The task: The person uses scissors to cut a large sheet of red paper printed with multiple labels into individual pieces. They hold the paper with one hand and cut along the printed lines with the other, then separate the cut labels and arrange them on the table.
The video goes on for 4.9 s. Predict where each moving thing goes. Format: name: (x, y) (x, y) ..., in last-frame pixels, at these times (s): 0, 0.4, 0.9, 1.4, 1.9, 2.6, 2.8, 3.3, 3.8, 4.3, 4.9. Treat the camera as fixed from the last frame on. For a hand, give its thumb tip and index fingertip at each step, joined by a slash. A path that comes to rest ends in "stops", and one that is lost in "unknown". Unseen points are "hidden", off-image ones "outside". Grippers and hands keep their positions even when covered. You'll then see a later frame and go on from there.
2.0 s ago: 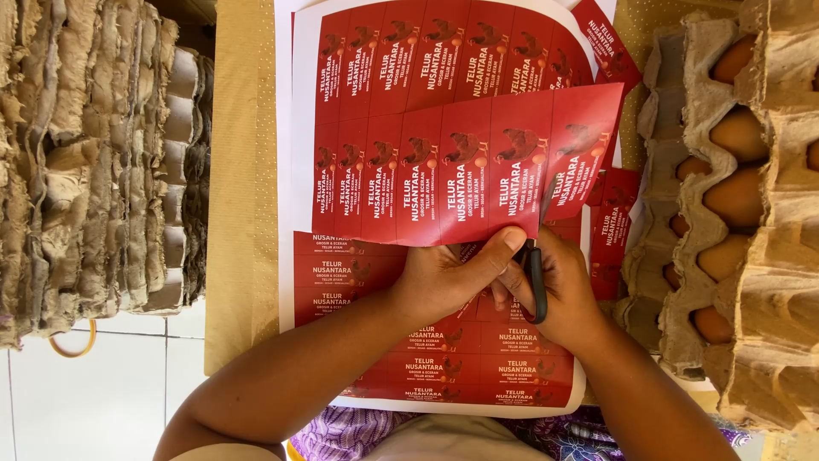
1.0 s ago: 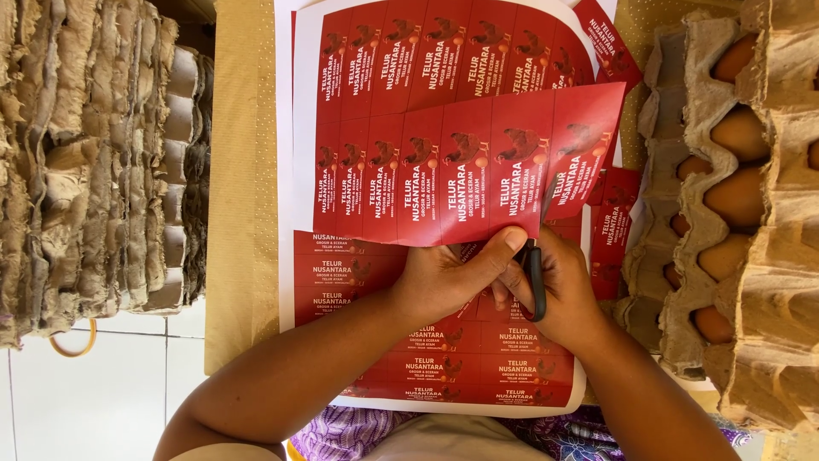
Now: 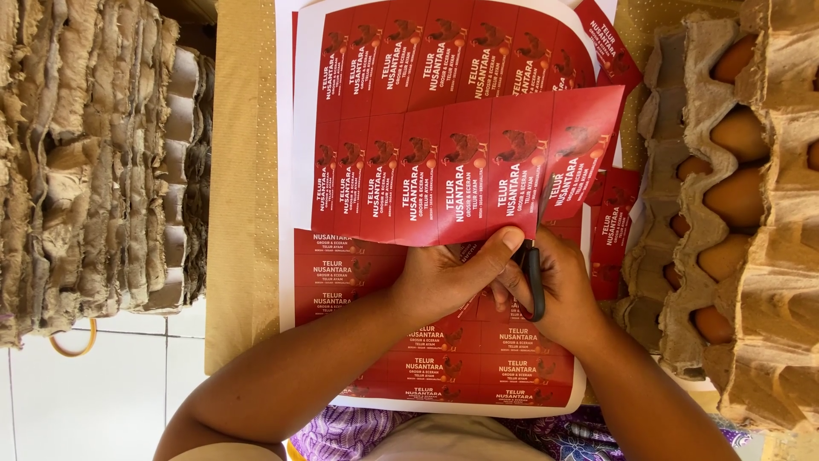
black-handled scissors: (531, 251) (531, 250) (531, 251) (530, 251) (545, 256) stops
partly cut red label sheet: (454, 128) (455, 129) (454, 129) (454, 130) (466, 136) stops
left hand: (515, 246)/(529, 234) (517, 248)/(533, 236) (514, 245)/(529, 234) (510, 246)/(523, 237) (516, 252)/(526, 257) stops
right hand: (492, 254)/(496, 265) (492, 253)/(497, 267) (490, 253)/(496, 270) (488, 260)/(496, 273) (495, 268)/(497, 274) (501, 271)/(496, 268) (500, 269)/(497, 268) (500, 260)/(499, 266) stops

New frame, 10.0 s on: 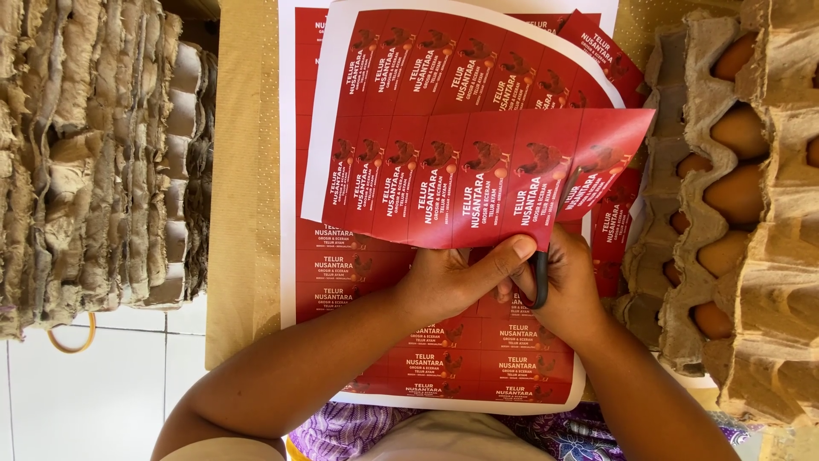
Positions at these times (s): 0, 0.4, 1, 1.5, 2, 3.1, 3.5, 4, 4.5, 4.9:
black-handled scissors: (543, 247) (541, 248) (545, 244) (547, 238) (546, 235) (565, 249) (625, 237) (603, 220) (534, 241) (501, 276)
partly cut red label sheet: (470, 132) (467, 132) (465, 135) (465, 133) (463, 128) (419, 66) (458, 112) (472, 122) (471, 146) (486, 170)
left hand: (524, 248)/(527, 250) (524, 248)/(527, 255) (518, 253)/(526, 260) (519, 250)/(529, 260) (519, 241)/(527, 248) (420, 175)/(404, 137) (408, 204)/(431, 167) (395, 193)/(411, 172) (413, 145)/(427, 97) (425, 162)/(440, 110)
right hand: (497, 250)/(503, 266) (491, 255)/(500, 271) (492, 266)/(499, 279) (498, 257)/(501, 273) (495, 252)/(495, 259) (508, 268)/(510, 249) (578, 237)/(569, 212) (543, 215)/(555, 192) (485, 253)/(481, 223) (463, 304)/(455, 272)

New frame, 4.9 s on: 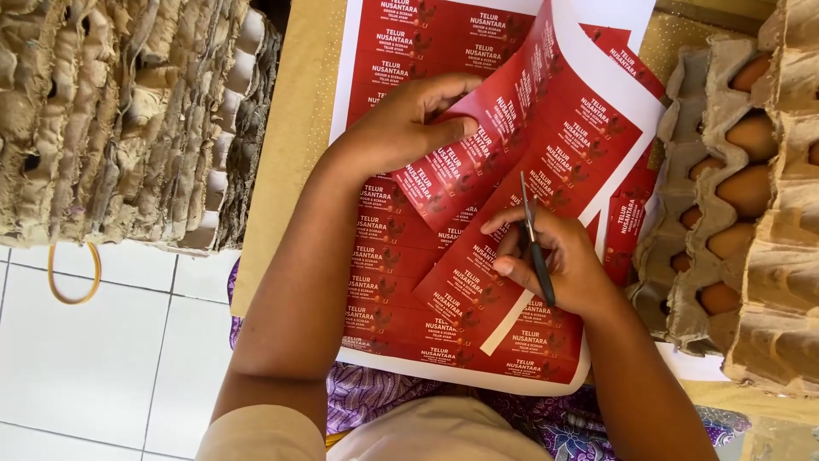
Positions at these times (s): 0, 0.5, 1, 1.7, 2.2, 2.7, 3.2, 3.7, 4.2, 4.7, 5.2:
black-handled scissors: (532, 241) (511, 260) (509, 264) (509, 259) (506, 260) stops
left hand: (478, 127)/(496, 85) (471, 99)/(500, 79) (471, 105)/(502, 81) (488, 116)/(519, 85) (488, 116)/(518, 87) (489, 116)/(517, 85) (491, 119)/(521, 86) (488, 118)/(517, 90) (486, 119)/(513, 82) (485, 117)/(513, 83) (485, 118)/(513, 92)
right hand: (494, 264)/(489, 236) (490, 298)/(488, 271) (489, 304)/(493, 294) (486, 295)/(500, 287) (486, 297)/(499, 287) (485, 296)/(499, 288) (484, 294)/(498, 288) stops

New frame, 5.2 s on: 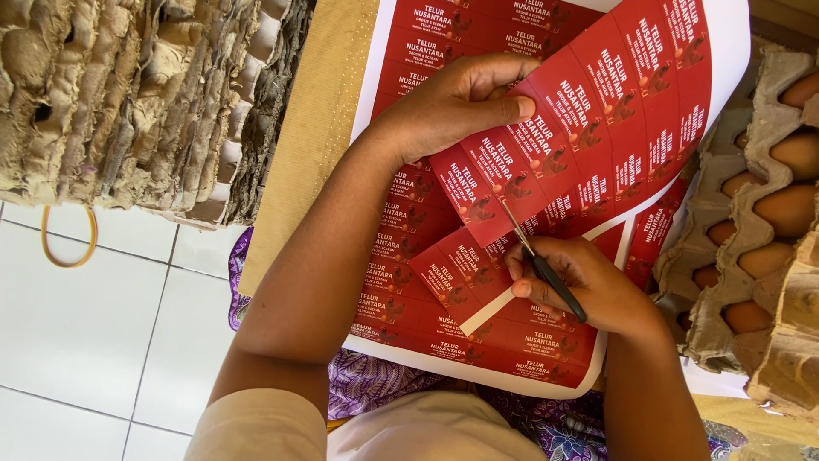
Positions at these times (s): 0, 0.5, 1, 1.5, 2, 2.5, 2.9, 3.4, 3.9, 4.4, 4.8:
partly cut red label sheet: (586, 141) (585, 141) (587, 141) (588, 140) (588, 138) (593, 138) (602, 142) stops
left hand: (536, 108)/(567, 82) (535, 106)/(566, 81) (536, 106)/(568, 80) (533, 98)/(565, 75) (526, 89)/(553, 71) (501, 101)/(530, 70) (495, 131)/(527, 91) stops

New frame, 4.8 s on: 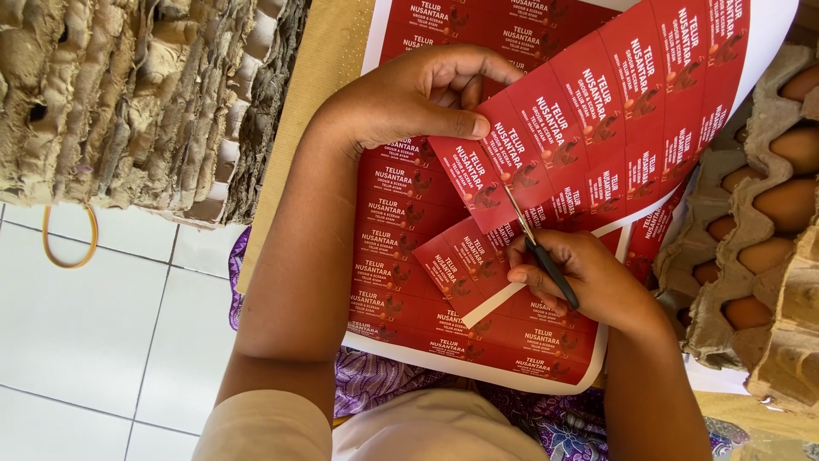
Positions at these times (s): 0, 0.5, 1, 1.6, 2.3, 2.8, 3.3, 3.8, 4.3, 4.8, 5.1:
partly cut red label sheet: (599, 140) (599, 141) (599, 142) (598, 142) (598, 142) (611, 151) (617, 159) stops
left hand: (491, 133)/(527, 92) (493, 134)/(526, 93) (490, 135)/(527, 94) (490, 135)/(526, 95) (491, 139)/(528, 97) (498, 148)/(532, 115) (505, 161)/(536, 133) stops

